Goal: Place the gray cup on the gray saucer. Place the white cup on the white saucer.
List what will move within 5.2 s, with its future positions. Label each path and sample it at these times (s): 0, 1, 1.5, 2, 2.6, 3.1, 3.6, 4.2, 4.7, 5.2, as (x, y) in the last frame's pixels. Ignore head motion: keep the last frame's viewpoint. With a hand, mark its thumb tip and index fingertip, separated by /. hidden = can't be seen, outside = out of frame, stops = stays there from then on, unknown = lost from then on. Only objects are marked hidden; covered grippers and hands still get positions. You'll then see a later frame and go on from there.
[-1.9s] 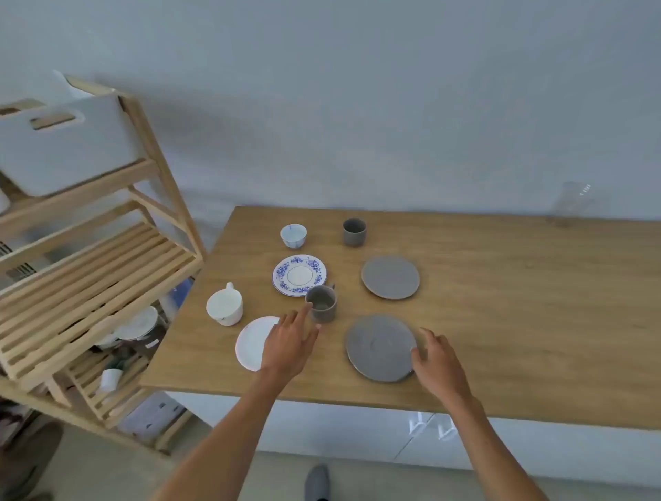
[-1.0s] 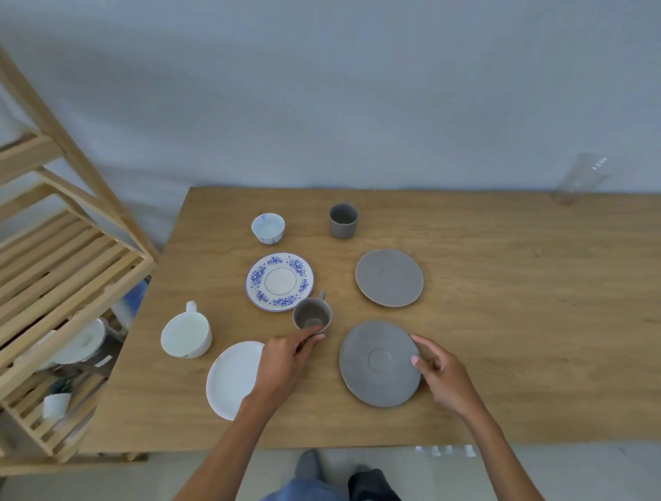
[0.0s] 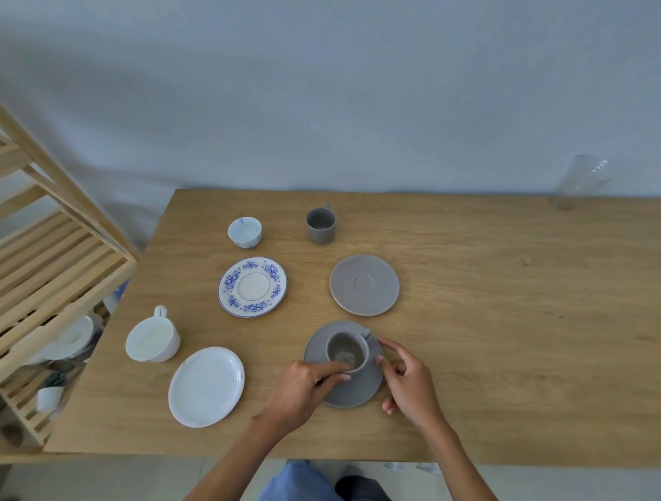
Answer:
white cup: (153, 339) (153, 339) (153, 339) (153, 339) (153, 339) (153, 338) (188, 353) (203, 356) (207, 354) (204, 361)
left hand: (348, 374)/(353, 366) (347, 375)/(347, 366) (343, 377)/(345, 366) (245, 384)/(247, 367) (143, 371)/(145, 354) (138, 364)/(148, 351) (163, 384)/(174, 377) (171, 391)/(179, 384) (170, 389)/(178, 382) (149, 335)/(163, 325)
right hand: (380, 357)/(378, 339) (382, 357)/(378, 339) (384, 360)/(380, 337) (376, 387)/(368, 380) (242, 393)/(244, 371) (230, 380)/(233, 359) (222, 366)/(220, 348) (222, 368)/(217, 349) (219, 369)/(218, 351) (256, 344)/(252, 327)

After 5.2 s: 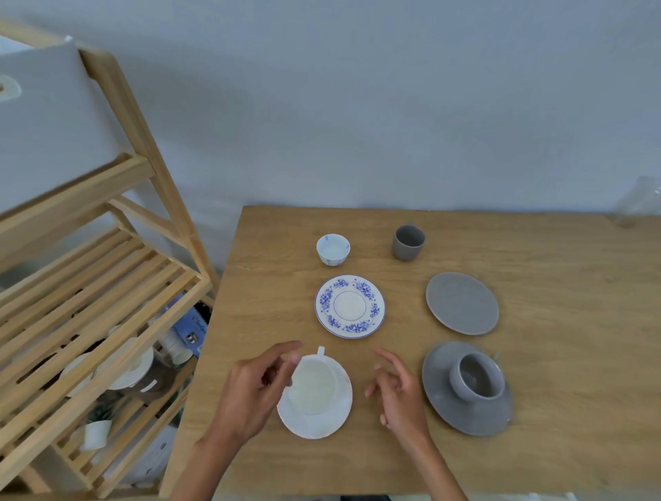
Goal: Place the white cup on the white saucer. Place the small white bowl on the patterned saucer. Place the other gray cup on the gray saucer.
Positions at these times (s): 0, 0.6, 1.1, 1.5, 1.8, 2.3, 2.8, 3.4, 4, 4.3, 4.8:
small white bowl: (333, 249) (333, 249) (325, 245) (325, 267) (329, 280) stops
left hand: (295, 359)/(304, 347) (340, 262)/(337, 255) (331, 258)/(332, 251) (329, 283)/(331, 273) (334, 293)/(335, 285) (334, 300)/(337, 291) (332, 303)/(336, 286) (330, 318)/(336, 300) (439, 266)/(433, 253) (428, 252)/(418, 239) (421, 249)/(416, 242)
right hand: (378, 367)/(370, 348) (377, 319)/(383, 301) (369, 311)/(378, 289) (354, 293)/(362, 274) (354, 298)/(363, 276) (354, 301)/(363, 279) (358, 301)/(362, 280) (411, 327)/(403, 310) (521, 287)/(510, 274) (510, 307)/(501, 294) (487, 305)/(482, 288)

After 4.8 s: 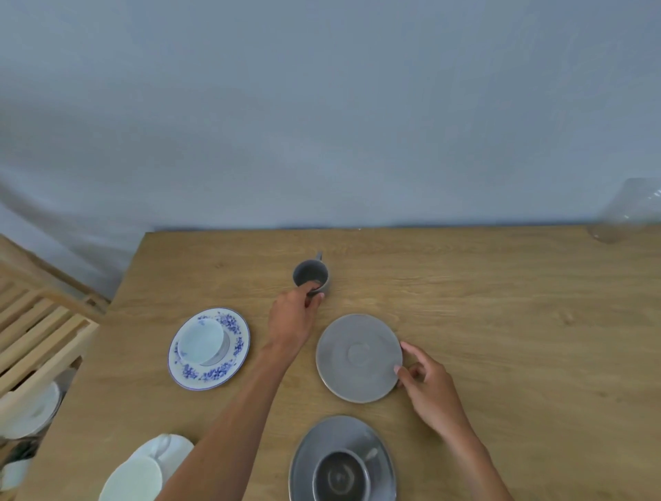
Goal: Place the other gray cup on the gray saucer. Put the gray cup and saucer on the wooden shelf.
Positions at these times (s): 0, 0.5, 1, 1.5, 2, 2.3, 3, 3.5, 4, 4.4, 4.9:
small gray cup: (311, 278) (312, 300) (327, 326) (327, 326) (326, 326) (326, 325) (327, 327) (322, 334) (289, 349) (199, 428) outside
small gray saucer: (359, 357) (336, 345) (326, 345) (324, 345) (324, 345) (324, 345) (324, 345) (325, 350) (296, 371) (193, 465) outside
left hand: (320, 292)/(319, 281) (309, 322)/(314, 311) (324, 350)/(330, 336) (325, 349)/(330, 334) (331, 352)/(333, 338) (331, 352)/(332, 333) (285, 345)/(275, 335) (293, 358)/(290, 349) (261, 388)/(255, 369) (146, 498)/(139, 467) outside
right hand: (395, 365)/(396, 340) (371, 351)/(377, 328) (361, 351)/(370, 325) (362, 351)/(370, 325) (362, 349)/(369, 327) (362, 350)/(369, 328) (371, 341)/(374, 318) (354, 346)/(359, 327) (332, 366)/(337, 333) (258, 439)/(264, 391) outside

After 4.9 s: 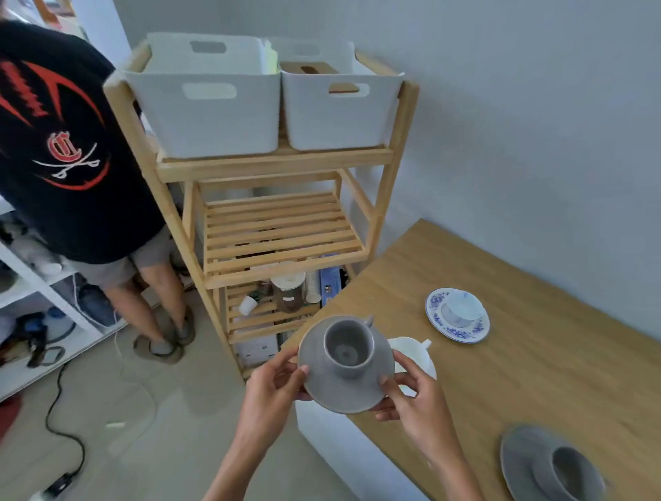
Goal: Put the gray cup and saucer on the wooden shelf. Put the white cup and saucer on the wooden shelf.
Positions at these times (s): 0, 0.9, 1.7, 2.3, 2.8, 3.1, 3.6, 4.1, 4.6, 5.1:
white cup: (410, 356) (410, 356) (410, 356) (410, 356) (410, 356) (410, 356) (410, 356) (410, 356) (410, 356) (393, 346)
white saucer: (412, 368) (412, 368) (412, 368) (412, 368) (412, 368) (412, 368) (412, 368) (412, 368) (412, 368) (390, 360)
small gray cup: (348, 346) (252, 253) (247, 223) (237, 207) stops
small gray saucer: (346, 365) (253, 262) (248, 235) (238, 218) stops
left hand: (305, 369)/(308, 350) (228, 267)/(227, 259) (229, 238)/(226, 236) (219, 220)/(217, 224) (224, 224)/(221, 227) (228, 244)/(225, 240) (231, 284)/(236, 277) (337, 345)/(341, 331) (377, 355)/(381, 350) (367, 354)/(377, 334)
right hand: (382, 379)/(386, 352) (276, 265)/(281, 253) (268, 233)/(268, 227) (258, 214)/(257, 212) (267, 221)/(264, 214) (263, 229)/(257, 225) (268, 275)/(267, 263) (400, 384)/(397, 365) (428, 393)/(431, 376) (408, 379)/(421, 356)

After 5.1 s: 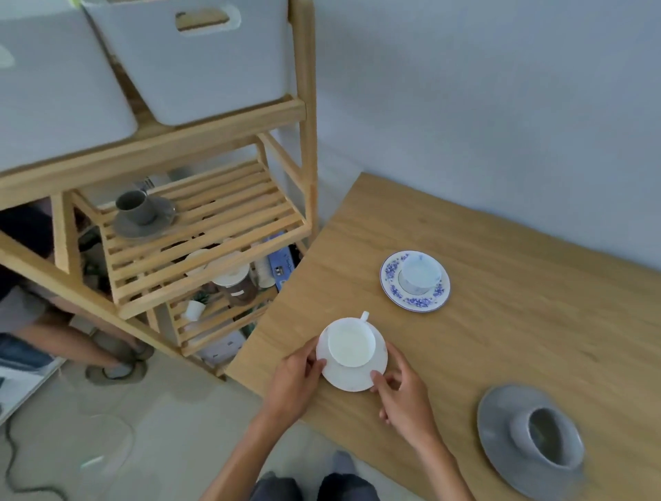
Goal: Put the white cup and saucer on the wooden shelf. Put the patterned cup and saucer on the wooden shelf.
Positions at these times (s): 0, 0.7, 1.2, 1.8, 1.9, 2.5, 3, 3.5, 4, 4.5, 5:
white cup: (351, 342) (246, 262) (222, 232) (223, 207) (224, 201) (223, 180) (220, 172) stops
white saucer: (352, 356) (249, 275) (226, 243) (226, 217) (227, 211) (226, 190) stops
left hand: (324, 358)/(332, 333) (224, 286)/(223, 266) (204, 249)/(203, 239) (208, 221)/(207, 217) (209, 216)/(207, 212) (210, 195)/(205, 191) (212, 188)/(201, 181) (212, 216)/(214, 216) (268, 238)/(272, 232) (380, 265)/(378, 257) (397, 283)/(401, 259)
right hand: (374, 372)/(385, 341) (272, 283)/(277, 254) (246, 247)/(252, 227) (246, 221)/(250, 203) (248, 215)/(250, 196) (242, 189)/(245, 180) (239, 184)/(245, 170) (247, 209)/(246, 203) (306, 255)/(302, 235) (450, 306)/(449, 289) (435, 294)/(443, 281)

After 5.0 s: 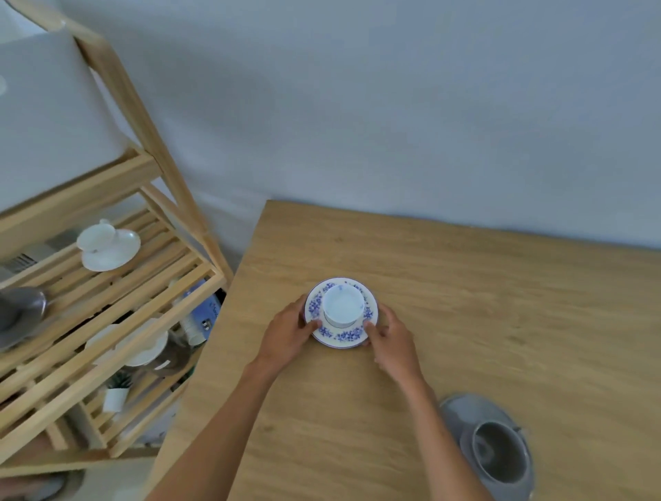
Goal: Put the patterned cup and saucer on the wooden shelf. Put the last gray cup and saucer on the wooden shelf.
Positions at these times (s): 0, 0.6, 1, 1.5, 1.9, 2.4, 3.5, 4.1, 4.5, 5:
small white bowl: (343, 306) (305, 329) (195, 335) (67, 371) (51, 369) (51, 350) (34, 356) (34, 356) hidden hidden
blue patterned saucer: (341, 313) (307, 336) (207, 342) (90, 373) (74, 372) (73, 353) (70, 349) (70, 349) (70, 349) hidden
left hand: (322, 322)/(321, 294) (285, 352)/(277, 319) (174, 365)/(157, 338) (48, 406)/(32, 388) (40, 399)/(22, 386) (30, 379)/(11, 369) (29, 406)/(39, 389) (244, 437)/(244, 403) (423, 456)/(413, 422) (460, 457)/(447, 426)
right hand: (365, 321)/(370, 303) (329, 346)/(339, 317) (229, 343)/(232, 317) (105, 364)/(106, 339) (86, 363)/(87, 342) (84, 344)/(83, 321) (131, 350)/(129, 335) (335, 405)/(333, 372) (561, 475)/(562, 440) (541, 481)/(536, 444)

